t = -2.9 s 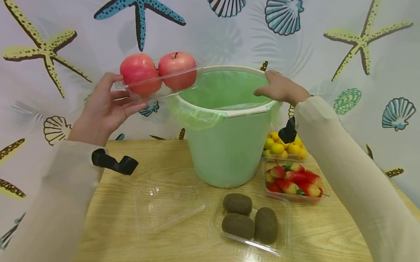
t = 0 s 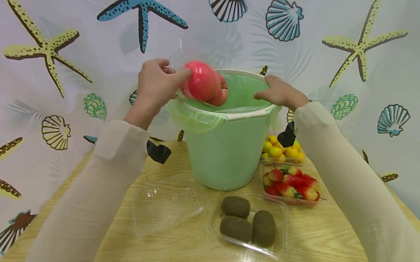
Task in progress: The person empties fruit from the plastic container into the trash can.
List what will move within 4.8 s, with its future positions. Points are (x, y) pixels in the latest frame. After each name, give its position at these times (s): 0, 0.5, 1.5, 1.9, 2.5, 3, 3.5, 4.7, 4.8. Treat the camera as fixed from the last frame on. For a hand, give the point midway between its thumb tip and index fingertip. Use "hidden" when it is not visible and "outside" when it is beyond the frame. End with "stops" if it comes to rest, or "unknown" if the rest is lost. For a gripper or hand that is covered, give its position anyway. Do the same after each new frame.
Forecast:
clear plastic tray: (199, 79) (203, 80) (213, 86) (213, 88) (211, 83) (202, 84) (191, 81) (118, 100) (117, 103)
red apple: (199, 81) (206, 88) (213, 95) hidden hidden hidden hidden hidden hidden
red apple: (220, 91) (222, 102) (230, 103) hidden hidden hidden hidden hidden hidden
left hand: (174, 74) (181, 75) (193, 84) (191, 81) (187, 77) (165, 75) (151, 79) (93, 100) (91, 103)

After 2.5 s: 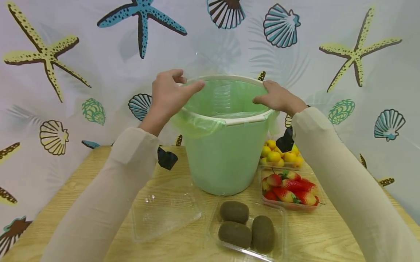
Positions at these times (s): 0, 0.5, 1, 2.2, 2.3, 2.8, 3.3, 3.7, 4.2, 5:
clear plastic tray: (210, 88) (200, 90) (189, 86) (115, 106) (114, 109) (117, 137) (131, 157) (141, 168) (148, 172) (156, 172)
left hand: (186, 82) (164, 80) (151, 84) (92, 105) (90, 107) (95, 134) (107, 155) (114, 165) (120, 171) (119, 173)

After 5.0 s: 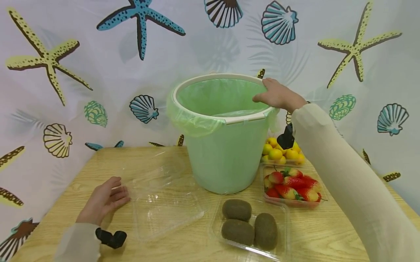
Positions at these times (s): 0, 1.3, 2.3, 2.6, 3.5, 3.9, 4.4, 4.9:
left hand: (121, 174) (134, 113) (171, 91) (179, 92) (186, 92) (186, 93) unknown

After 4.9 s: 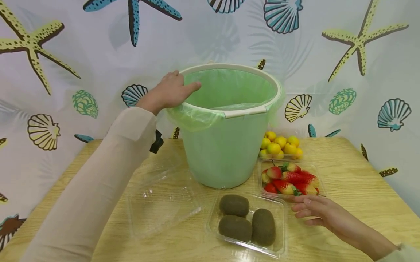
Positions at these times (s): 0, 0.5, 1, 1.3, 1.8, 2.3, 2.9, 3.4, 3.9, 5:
clear plastic container: (247, 222) (247, 222) (252, 225) (258, 228) (256, 228) (271, 211) (292, 192) (302, 173) (305, 153) (315, 127)
brown kiwi: (234, 205) (234, 205) (238, 207) (239, 211) (239, 211) (251, 192) (272, 177) (287, 157) (292, 139) (299, 116)
brown kiwi: (235, 228) (235, 228) (239, 230) (243, 235) (241, 235) (254, 214) (276, 195) (287, 173) (291, 151) (299, 127)
brown kiwi: (263, 227) (263, 227) (268, 229) (272, 229) (271, 230) (283, 210) (305, 192) (317, 172) (318, 153) (327, 128)
right hand: (279, 193) (268, 214) (269, 215) (272, 211) (264, 211) (278, 196) (299, 185) (312, 168) (309, 148) (315, 125)

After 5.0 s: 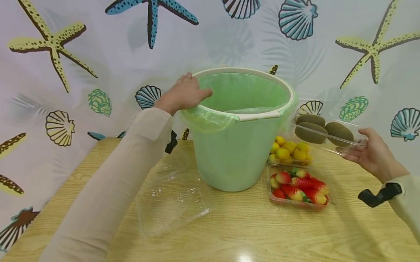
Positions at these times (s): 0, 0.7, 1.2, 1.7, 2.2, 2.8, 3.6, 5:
clear plastic container: (327, 133) (338, 101) (336, 81) (322, 72) (297, 74) (265, 85) (257, 91) (255, 89)
brown kiwi: (310, 122) (323, 87) (323, 68) (307, 58) (280, 62) (253, 73) (244, 92) hidden
brown kiwi: (310, 132) (321, 99) (319, 82) (305, 72) (277, 77) (251, 89) (250, 105) hidden
brown kiwi: (339, 134) (353, 99) (353, 81) (339, 70) (310, 73) (279, 80) (266, 92) hidden
right hand: (327, 131) (350, 102) (352, 84) (339, 73) (304, 69) (274, 70) (257, 74) (264, 73)

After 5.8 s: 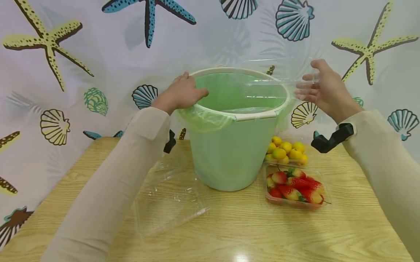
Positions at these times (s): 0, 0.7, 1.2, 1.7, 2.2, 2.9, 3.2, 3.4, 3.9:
clear plastic container: (279, 79) (321, 83) (339, 108) (329, 140) (311, 165) (300, 198) (289, 212) (282, 222) (265, 232)
right hand: (286, 74) (330, 80) (337, 105) (327, 132) (311, 156) (301, 186) (292, 193) (283, 199) (269, 206)

